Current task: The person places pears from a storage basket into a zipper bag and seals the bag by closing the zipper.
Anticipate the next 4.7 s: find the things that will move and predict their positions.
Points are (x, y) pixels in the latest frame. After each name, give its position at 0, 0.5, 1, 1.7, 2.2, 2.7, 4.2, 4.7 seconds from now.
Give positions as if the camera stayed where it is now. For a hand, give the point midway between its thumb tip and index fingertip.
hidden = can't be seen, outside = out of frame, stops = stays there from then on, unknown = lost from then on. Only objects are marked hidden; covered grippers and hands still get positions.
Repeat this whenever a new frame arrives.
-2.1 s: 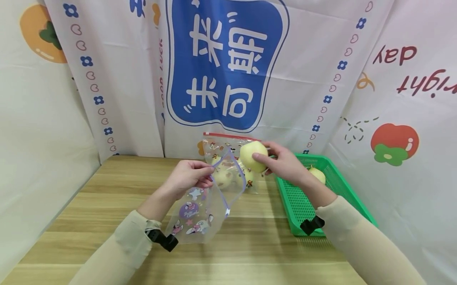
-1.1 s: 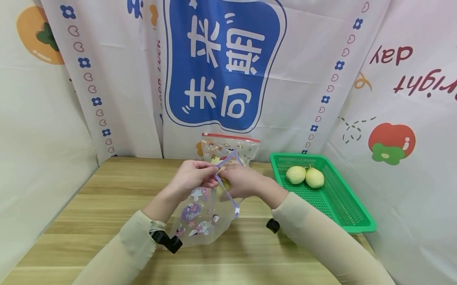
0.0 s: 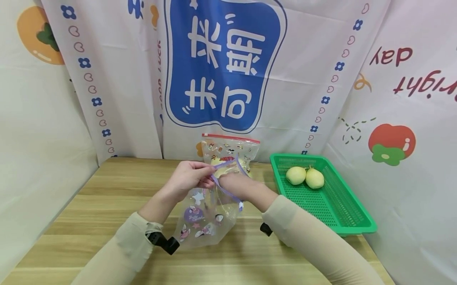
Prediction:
pale yellow pear: (314, 178) (314, 178) (314, 178) (314, 178) (313, 179) (313, 178) (315, 179) (307, 158)
right hand: (214, 196) (223, 187) (258, 161) (295, 160) (300, 169) (301, 175) (305, 173) (297, 152)

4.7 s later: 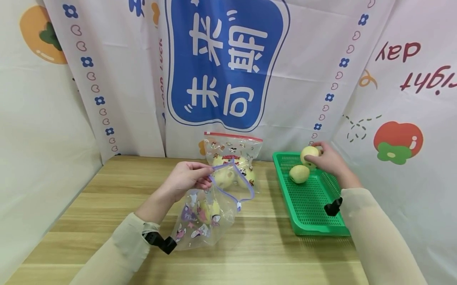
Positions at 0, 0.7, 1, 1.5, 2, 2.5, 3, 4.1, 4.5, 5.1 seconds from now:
pale yellow pear: (310, 157) (269, 150) (253, 160) (237, 180) (235, 184) (228, 191) (217, 200) (213, 223) stops
right hand: (300, 151) (260, 148) (244, 158) (226, 177) (225, 180) (217, 190) (207, 201) (232, 173) (258, 159) (283, 160)

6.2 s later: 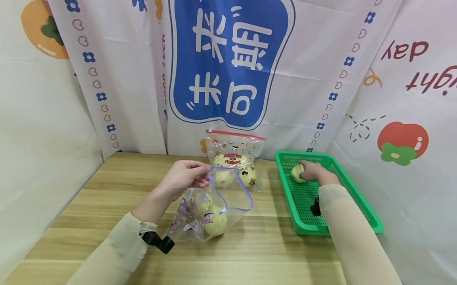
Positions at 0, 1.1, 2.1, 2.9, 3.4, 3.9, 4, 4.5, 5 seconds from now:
pale yellow pear: (299, 173) (307, 183) (295, 154) (247, 171) (231, 181) (222, 195) (220, 201) stops
right hand: (293, 168) (297, 180) (286, 150) (238, 169) (223, 182) (217, 179) (218, 178) (224, 183) (223, 209)

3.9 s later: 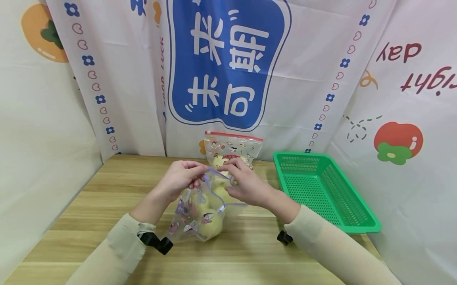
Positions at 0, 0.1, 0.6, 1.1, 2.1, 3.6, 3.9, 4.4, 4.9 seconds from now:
clear printed bag with purple zipper: (204, 207) (204, 206) (204, 207) (204, 207) (218, 198) (230, 196) (231, 193) (233, 188) (232, 188)
left hand: (202, 170) (202, 170) (202, 171) (201, 171) (197, 166) (193, 170) (190, 164) (184, 161) (182, 162)
right hand: (216, 180) (217, 179) (222, 183) (221, 209) (239, 176) (255, 173) (263, 170) (270, 166) (269, 167)

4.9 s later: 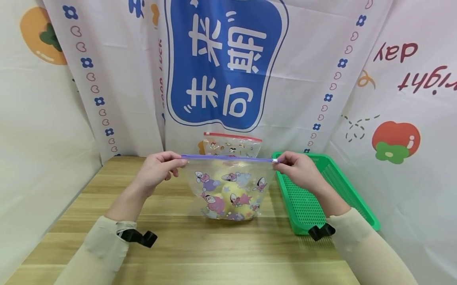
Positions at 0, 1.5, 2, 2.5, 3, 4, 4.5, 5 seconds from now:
left hand: (180, 163) (260, 159) (267, 162) (266, 164) (259, 164) (226, 163) (208, 162) (189, 162)

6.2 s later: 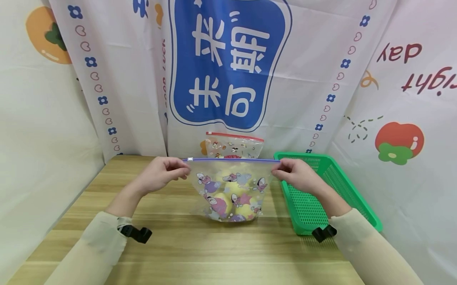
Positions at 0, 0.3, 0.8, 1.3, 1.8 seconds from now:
left hand: (183, 172) (182, 167) (188, 163) (193, 151) unknown
right hand: (266, 173) (270, 168) (269, 166) (264, 157) unknown

